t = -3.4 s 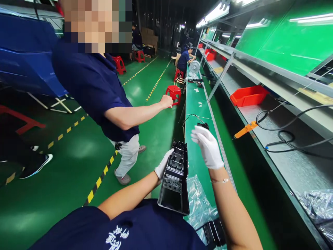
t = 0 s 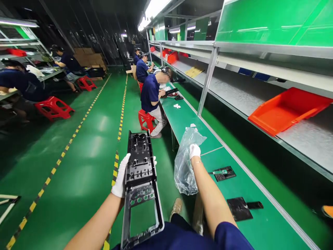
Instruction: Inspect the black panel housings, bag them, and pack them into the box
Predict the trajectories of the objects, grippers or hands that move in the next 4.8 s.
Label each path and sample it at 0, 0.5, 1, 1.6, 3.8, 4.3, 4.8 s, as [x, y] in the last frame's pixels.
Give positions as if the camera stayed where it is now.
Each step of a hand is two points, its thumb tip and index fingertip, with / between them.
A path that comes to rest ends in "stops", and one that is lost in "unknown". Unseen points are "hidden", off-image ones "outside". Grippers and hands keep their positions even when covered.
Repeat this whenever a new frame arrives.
black panel housing: [141, 184] [175, 131] [195, 143] [196, 149] [192, 152] stops
clear plastic bag: [186, 162] [192, 156] [196, 152] [189, 159] stops
green-handled soldering iron: [217, 172] [217, 172] [217, 172] [217, 172] [217, 172] [212, 176] [208, 181]
left hand: [132, 154]/[149, 155] [178, 116]/[185, 121] [201, 133]/[201, 136] [201, 139]/[199, 140] [200, 141]/[200, 142] stops

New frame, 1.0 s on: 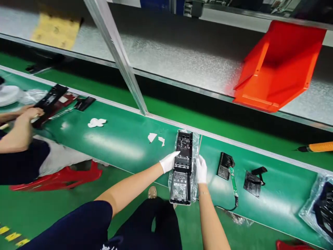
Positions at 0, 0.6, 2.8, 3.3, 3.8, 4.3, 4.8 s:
clear plastic bag: [185, 167] [182, 178] stops
green-handled soldering iron: [233, 181] [233, 181] [233, 181] [234, 192] [236, 204] [237, 217] [218, 188]
left hand: [182, 153]/[185, 155] [181, 150]/[179, 152] stops
right hand: [198, 156]/[198, 154] [193, 170]/[193, 166] unknown

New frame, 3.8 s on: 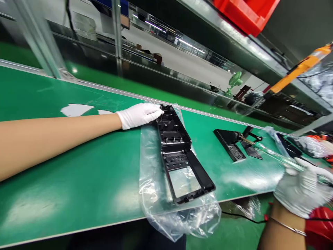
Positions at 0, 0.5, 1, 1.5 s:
green-handled soldering iron: [284, 152] [306, 168] [263, 126] [220, 84]
left hand: [162, 113]/[163, 117] [164, 113]/[166, 114] [162, 114]/[162, 117] [160, 112]/[154, 118]

